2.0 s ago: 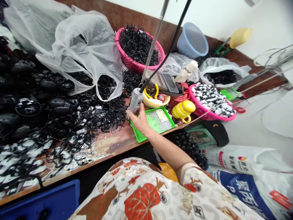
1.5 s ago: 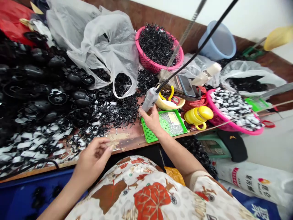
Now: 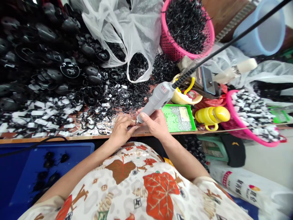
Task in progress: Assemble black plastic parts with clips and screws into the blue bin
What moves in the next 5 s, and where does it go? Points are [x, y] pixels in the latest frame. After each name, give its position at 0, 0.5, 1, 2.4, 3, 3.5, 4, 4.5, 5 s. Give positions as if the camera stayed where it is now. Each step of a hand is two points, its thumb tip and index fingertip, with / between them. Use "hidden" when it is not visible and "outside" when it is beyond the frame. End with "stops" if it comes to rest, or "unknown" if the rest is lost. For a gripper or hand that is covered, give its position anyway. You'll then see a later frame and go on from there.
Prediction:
grey electric screwdriver: [156, 101] [161, 95] [166, 92] [167, 85] stops
small black-and-white plastic clip: hidden hidden hidden hidden hidden hidden hidden [91, 114] [110, 119]
left hand: [137, 126]/[135, 127] [136, 125]/[137, 119] [133, 125]/[133, 125] [115, 117]/[115, 116] [94, 119]/[95, 119] [93, 119]/[94, 117] [103, 119]/[101, 117] [90, 113]/[92, 109] [112, 121]/[110, 114]
right hand: [140, 114]/[143, 105] [145, 106]/[150, 100] [152, 100]/[156, 95] [160, 104]/[165, 96] [124, 123]/[125, 124] [123, 124]/[123, 125] [131, 124]/[132, 125] [131, 118]/[131, 119] [127, 125]/[128, 123]

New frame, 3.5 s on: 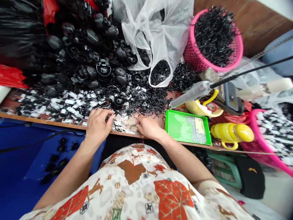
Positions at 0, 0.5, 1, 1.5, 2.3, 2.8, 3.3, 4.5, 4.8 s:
small black-and-white plastic clip: hidden hidden [114, 110] [129, 118] [138, 123] [139, 124] [140, 123] [127, 116] [118, 115]
left hand: [114, 116]/[114, 114] [121, 117]/[119, 115] [114, 110]/[115, 106] [131, 120]/[129, 113] [139, 125]/[138, 118] [141, 126]/[139, 119] [140, 127]/[140, 121] [127, 115]/[128, 113] [115, 114]/[117, 111]
right hand: [138, 125]/[138, 126] [146, 127]/[146, 127] [147, 120]/[147, 122] [142, 126]/[142, 125] [141, 125]/[141, 125] [144, 123]/[144, 125] [145, 122]/[146, 124] [126, 120]/[126, 113] [119, 98]/[121, 94]

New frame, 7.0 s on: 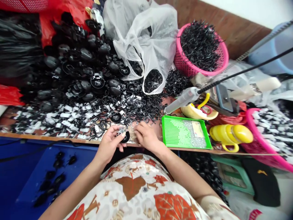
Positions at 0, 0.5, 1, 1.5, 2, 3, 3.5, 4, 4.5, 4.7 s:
round black plastic shell: [125, 136] [126, 136] [124, 138] [126, 138] [126, 139] [130, 136] [131, 140] [128, 142] [121, 136] [126, 141]
small black-and-white plastic clip: [122, 131] [125, 132] [121, 133] [123, 133] [123, 135] [127, 131] [129, 135] [127, 137] [120, 133] [125, 139]
thin black plastic leg piece: hidden hidden hidden [129, 111] [133, 116] [136, 125] [130, 129] [128, 134] hidden hidden
left hand: [127, 132]/[122, 128] [129, 134]/[125, 130] [127, 136]/[122, 131] [127, 136]/[125, 132] [129, 137]/[125, 132] [133, 134]/[130, 127] [133, 137]/[130, 133] [130, 140]/[129, 136] [119, 130]/[120, 127] [125, 133]/[125, 132]
right hand: [135, 131]/[133, 132] [133, 138]/[129, 139] [130, 126]/[128, 126] [132, 113]/[128, 113] [133, 117]/[132, 116] [140, 127]/[138, 122] [131, 129]/[136, 132] [132, 132]/[137, 137] [144, 128]/[144, 131] [144, 134]/[144, 135]

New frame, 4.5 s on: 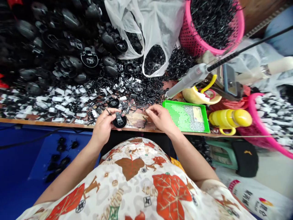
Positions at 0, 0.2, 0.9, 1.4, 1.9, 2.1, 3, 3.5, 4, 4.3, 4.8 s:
round black plastic shell: [120, 120] [125, 125] [128, 120] [123, 121] [121, 119] [121, 120] [127, 123] [130, 122] [130, 121] [129, 119] [131, 121]
small black-and-white plastic clip: [119, 118] [125, 123] [126, 118] [122, 119] [120, 117] [119, 118] [126, 121] hidden hidden hidden hidden
thin black plastic leg piece: [145, 114] [143, 117] [132, 114] [127, 119] hidden hidden hidden hidden hidden hidden hidden
thin black plastic leg piece: hidden hidden hidden hidden hidden [128, 82] [142, 114] [130, 118] [134, 120] hidden hidden
left hand: [118, 115]/[119, 112] [125, 117]/[124, 117] [126, 113]/[125, 113] [119, 111]/[121, 114] [117, 111]/[120, 113] [117, 111]/[119, 113] [117, 106]/[130, 115] [126, 109]/[135, 115] [134, 124]/[133, 113] [133, 122]/[133, 111] [135, 126]/[136, 115]
right hand: [144, 113]/[144, 115] [144, 119]/[144, 120] [137, 114]/[135, 114] [133, 121]/[129, 120] [128, 84]/[132, 81] [127, 82]/[130, 81] [140, 120]/[141, 111] [130, 129]/[129, 114] [138, 115]/[135, 116] [140, 118]/[138, 111] [135, 120]/[132, 116]

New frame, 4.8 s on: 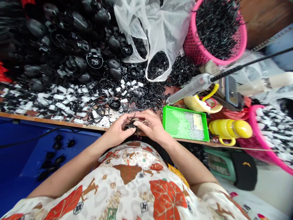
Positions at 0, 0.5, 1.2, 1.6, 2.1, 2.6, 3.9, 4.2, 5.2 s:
grey electric screwdriver: [190, 88] [190, 88] [190, 88] [189, 79] [204, 96] [188, 106] [183, 107] [195, 106] [235, 104]
round black plastic shell: [131, 125] [134, 128] [133, 116] [143, 122] [145, 122] [144, 120] [145, 123] [147, 124] [160, 126]
left hand: [135, 129]/[137, 119] [139, 135]/[139, 126] [136, 116]/[132, 109] [147, 120]/[140, 115] [149, 119]/[142, 115] [149, 118]/[143, 114] [151, 119]/[144, 116] [153, 121]/[146, 117] [163, 116]/[157, 120]
right hand: [135, 124]/[133, 119] [139, 130]/[139, 130] [157, 112]/[154, 115] [174, 89]/[178, 83] [180, 98]/[187, 87] [164, 116]/[166, 111] [155, 109]/[158, 107] [169, 108]/[167, 101] [200, 99]/[200, 93]

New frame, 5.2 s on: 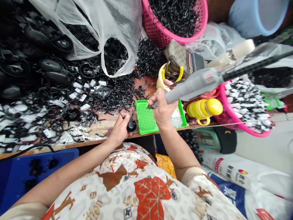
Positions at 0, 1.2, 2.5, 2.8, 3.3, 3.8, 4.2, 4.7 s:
grey electric screwdriver: [190, 87] [174, 84] [109, 102] [128, 96] [119, 96] [107, 82] stops
round black plastic shell: [131, 125] [131, 125] [128, 122] [87, 153] hidden hidden hidden hidden
left hand: [131, 115]/[128, 119] [133, 117]/[129, 119] [139, 126]/[132, 119] [93, 157]/[96, 151] [95, 138]/[95, 138] [95, 132]/[96, 131] [72, 139]/[74, 137] [73, 137]/[74, 136]
right hand: [156, 89]/[160, 81] [155, 88]/[158, 88] [129, 99]/[131, 93] [138, 92]/[142, 89] [126, 100]/[137, 87] [119, 120]/[118, 118] [98, 130]/[97, 129] [101, 123]/[102, 123]

